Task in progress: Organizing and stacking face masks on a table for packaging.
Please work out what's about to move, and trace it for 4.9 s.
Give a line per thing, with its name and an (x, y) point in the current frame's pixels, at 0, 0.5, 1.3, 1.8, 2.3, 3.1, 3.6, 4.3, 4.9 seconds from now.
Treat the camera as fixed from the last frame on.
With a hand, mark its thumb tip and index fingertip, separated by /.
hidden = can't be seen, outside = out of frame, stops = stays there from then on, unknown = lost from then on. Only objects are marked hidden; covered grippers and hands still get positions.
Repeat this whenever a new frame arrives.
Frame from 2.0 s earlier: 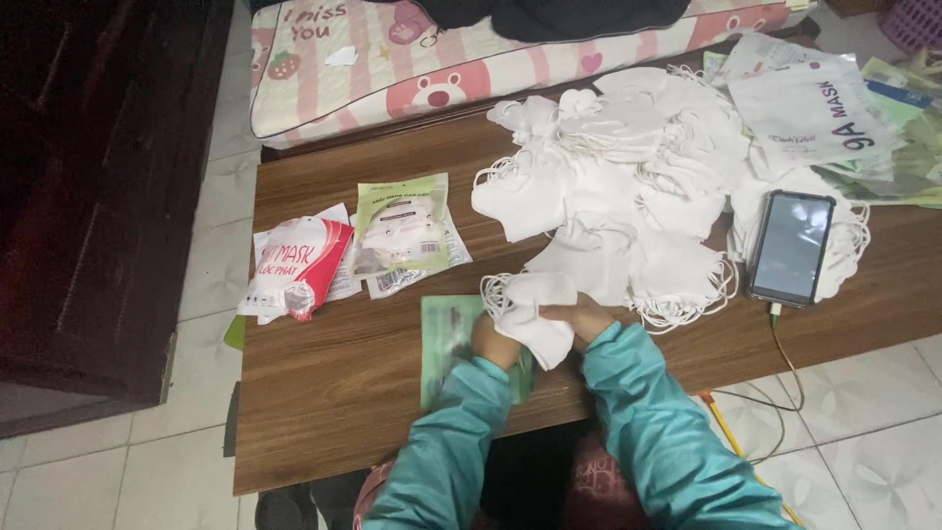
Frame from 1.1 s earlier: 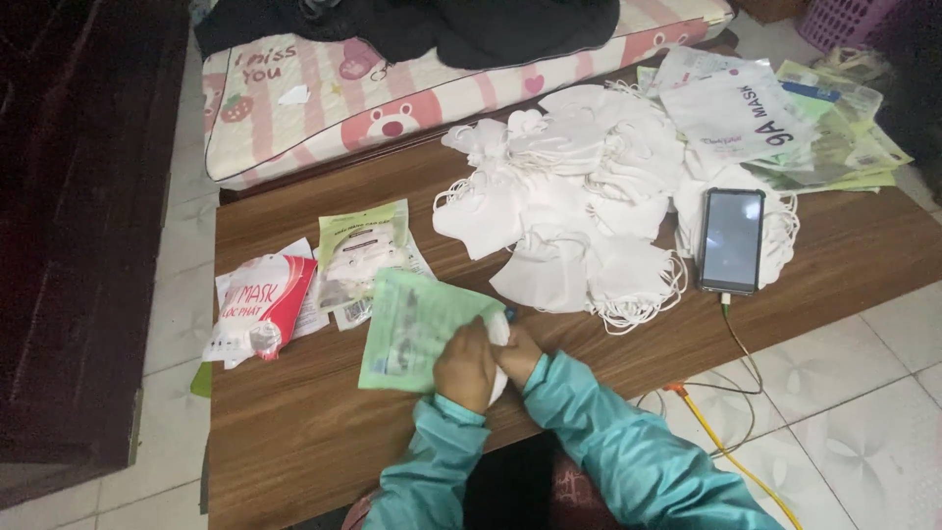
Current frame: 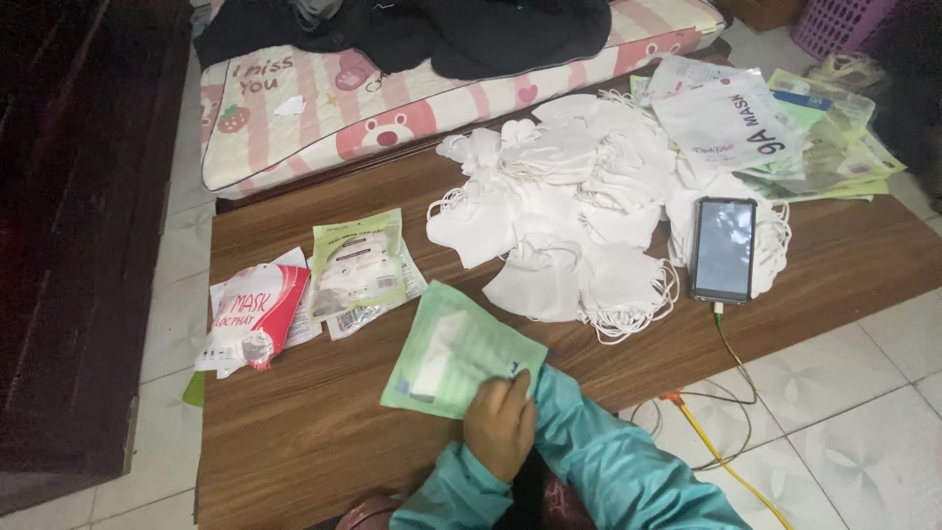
green 9A mask pouch: (462, 356) (467, 387) (269, 302) (279, 296) stops
thick stack of white masks: hidden hidden hidden hidden hidden (435, 319) (448, 324) (467, 341) (465, 350)
single white face mask: hidden hidden hidden (511, 283) (496, 285) (492, 325) (506, 312) (475, 338) hidden
left hand: (530, 403)/(528, 370) (437, 400)/(428, 384) (293, 343)/(284, 304) (451, 341)/(444, 311) (449, 337)/(430, 298) (421, 319)/(428, 325) (435, 329)/(436, 311) (439, 326)/(443, 320) (447, 330)/(445, 331)
right hand: (495, 341)/(486, 323) (482, 340)/(473, 328) (503, 322)/(503, 301) (525, 314)/(530, 284) (520, 299)/(517, 275) (521, 320)/(516, 309) (526, 294)/(525, 282) (488, 317)/(488, 311) (571, 276)/(586, 260)

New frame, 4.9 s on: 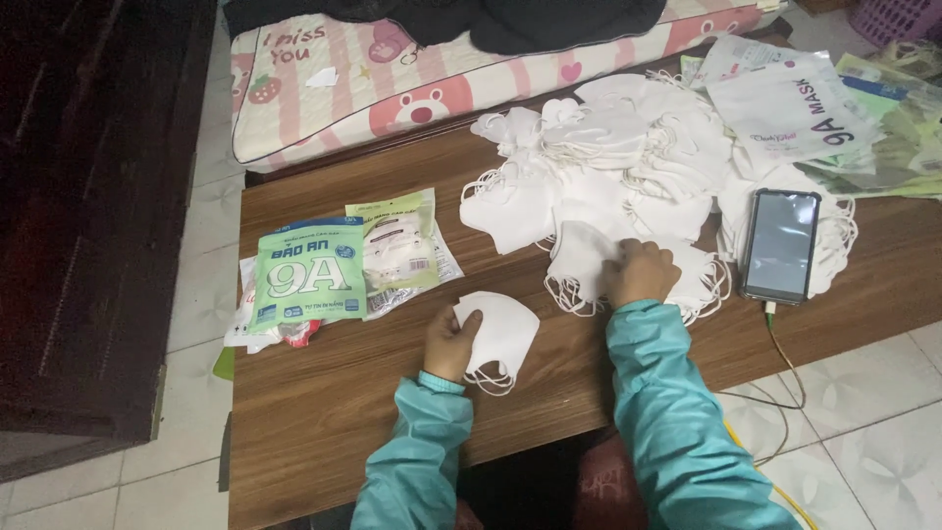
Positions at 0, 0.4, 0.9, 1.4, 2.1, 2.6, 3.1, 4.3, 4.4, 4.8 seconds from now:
single white face mask: (583, 258) (585, 255) (583, 251) (502, 326) hidden hidden hidden hidden hidden hidden
single white face mask: hidden hidden hidden hidden (582, 254) (572, 250) (507, 327) hidden hidden hidden
left hand: (480, 312)/(478, 313) (471, 313)/(454, 280) (473, 309)/(473, 294) (455, 292)/(465, 294) (473, 306)/(474, 286) (467, 303)/(470, 291) (477, 306)/(474, 293) stops
right hand: (608, 262)/(624, 246) (618, 254)/(623, 243) (617, 241)/(618, 235) (521, 299)/(520, 292) (605, 263)/(620, 240) (615, 243)/(616, 238) (528, 295)/(529, 288) (518, 304)/(521, 295) (538, 282)/(546, 269) (600, 256)/(619, 228)

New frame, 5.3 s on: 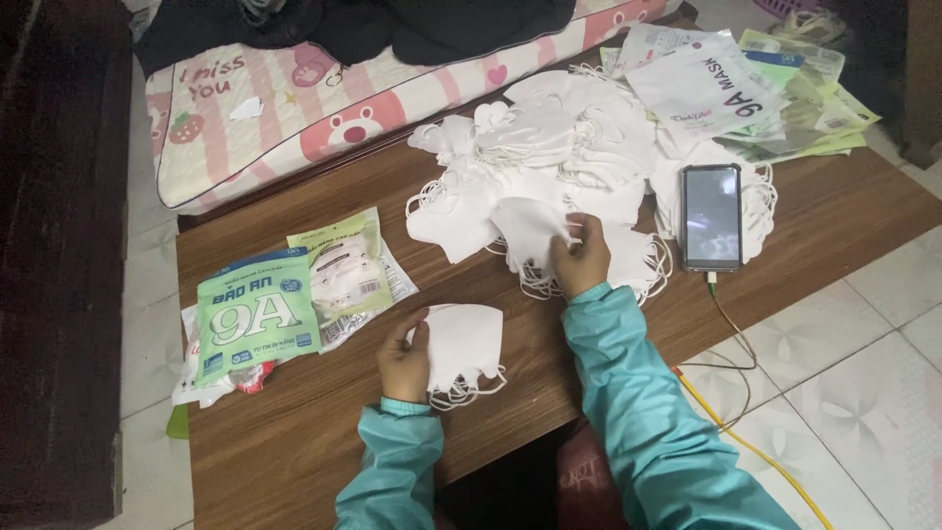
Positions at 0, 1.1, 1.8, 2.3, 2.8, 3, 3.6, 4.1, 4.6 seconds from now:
thick stack of white masks: (464, 347) (455, 341) (451, 335) (449, 329) (462, 337) (464, 337) (460, 340) (463, 335) (452, 336)
single white face mask: (530, 231) (459, 331) hidden hidden hidden hidden hidden hidden hidden
single white face mask: hidden hidden hidden hidden (537, 239) (538, 237) (534, 243) (476, 310) hidden
left hand: (423, 328)/(424, 313) (405, 326)/(408, 315) (399, 321)/(401, 314) (410, 326)/(400, 315) (422, 325)/(422, 313) (423, 325)/(423, 314) (421, 327)/(421, 315) (413, 320)/(416, 313) (415, 321)/(412, 309)
right hand: (557, 235)/(569, 215) (483, 329)/(477, 302) (485, 303)/(483, 296) (488, 283)/(496, 263) (552, 254)/(574, 219) (555, 253)/(575, 215) (563, 246)/(566, 235) (504, 281)/(504, 266) (540, 241)/(546, 228)

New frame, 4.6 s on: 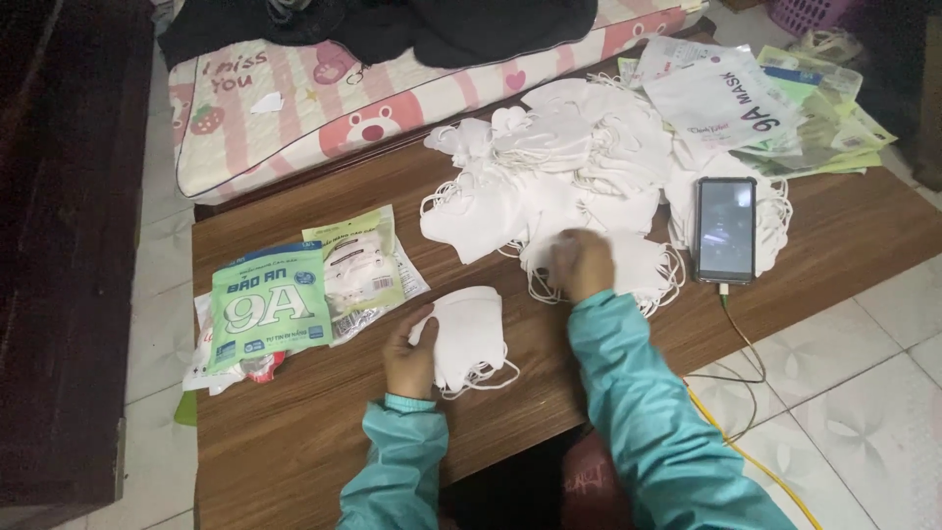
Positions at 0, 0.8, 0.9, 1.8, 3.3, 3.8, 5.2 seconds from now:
right hand: (557, 246)/(563, 234) (581, 256)/(593, 239) (585, 253)/(591, 242) (534, 269)/(529, 249) (503, 295)/(501, 284) (497, 306)/(501, 288) (517, 285)/(518, 276)

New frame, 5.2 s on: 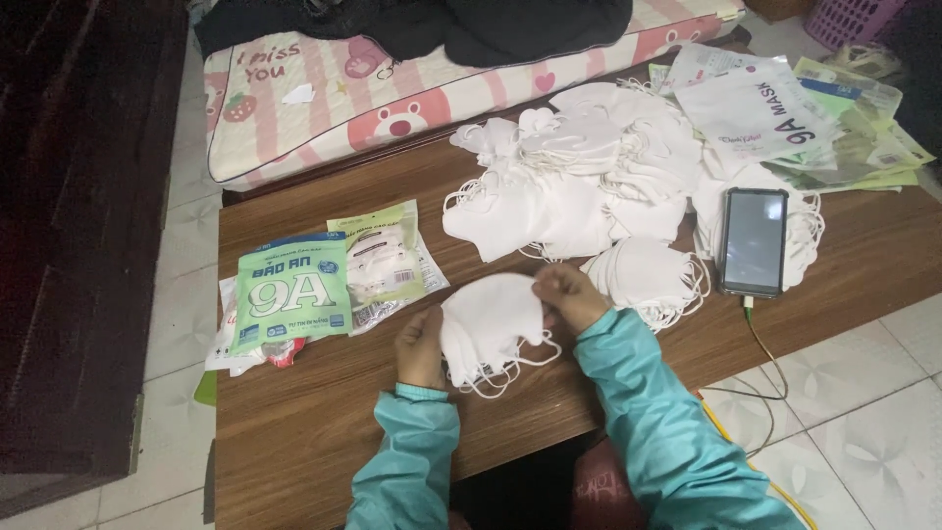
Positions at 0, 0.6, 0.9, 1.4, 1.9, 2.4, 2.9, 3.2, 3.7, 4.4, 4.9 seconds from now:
thick stack of white masks: (489, 327) (481, 331) (484, 328) (485, 333) (484, 323) (481, 317) (482, 319) (487, 321) (495, 326) (474, 322) (470, 319)
left hand: (434, 310)/(441, 308) (460, 311)/(424, 289) (465, 321)/(430, 285) (454, 322)/(440, 304) (432, 307)/(451, 315) (418, 300)/(429, 298) (431, 308)/(438, 290) (453, 307)/(459, 305) (512, 353)/(480, 331) (449, 307)/(443, 300) (441, 305)/(452, 303)
right hand: (535, 285)/(536, 277) (481, 316)/(498, 282) (514, 303)/(524, 268) (506, 326)/(518, 253) (499, 335)/(496, 311) (488, 337)/(489, 314) (489, 334)/(496, 321) (496, 323)/(496, 317) (498, 328)/(496, 303) (514, 295)/(508, 273) (511, 303)/(510, 267)

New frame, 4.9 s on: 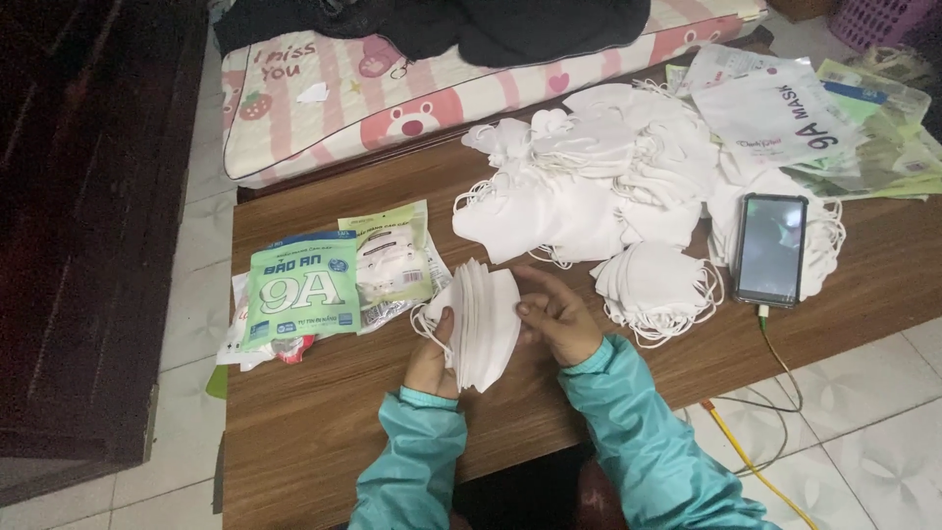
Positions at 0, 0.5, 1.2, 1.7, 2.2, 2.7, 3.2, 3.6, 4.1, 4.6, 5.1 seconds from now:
right hand: (520, 307)/(520, 271) (520, 309)/(512, 287) (513, 322)/(509, 296) (505, 327)/(508, 274) (512, 316)/(512, 282) (513, 311)/(509, 291) (516, 305)/(507, 286) (513, 311)/(509, 284) (525, 302)/(513, 290) (514, 302)/(510, 276) (512, 308)/(507, 289)

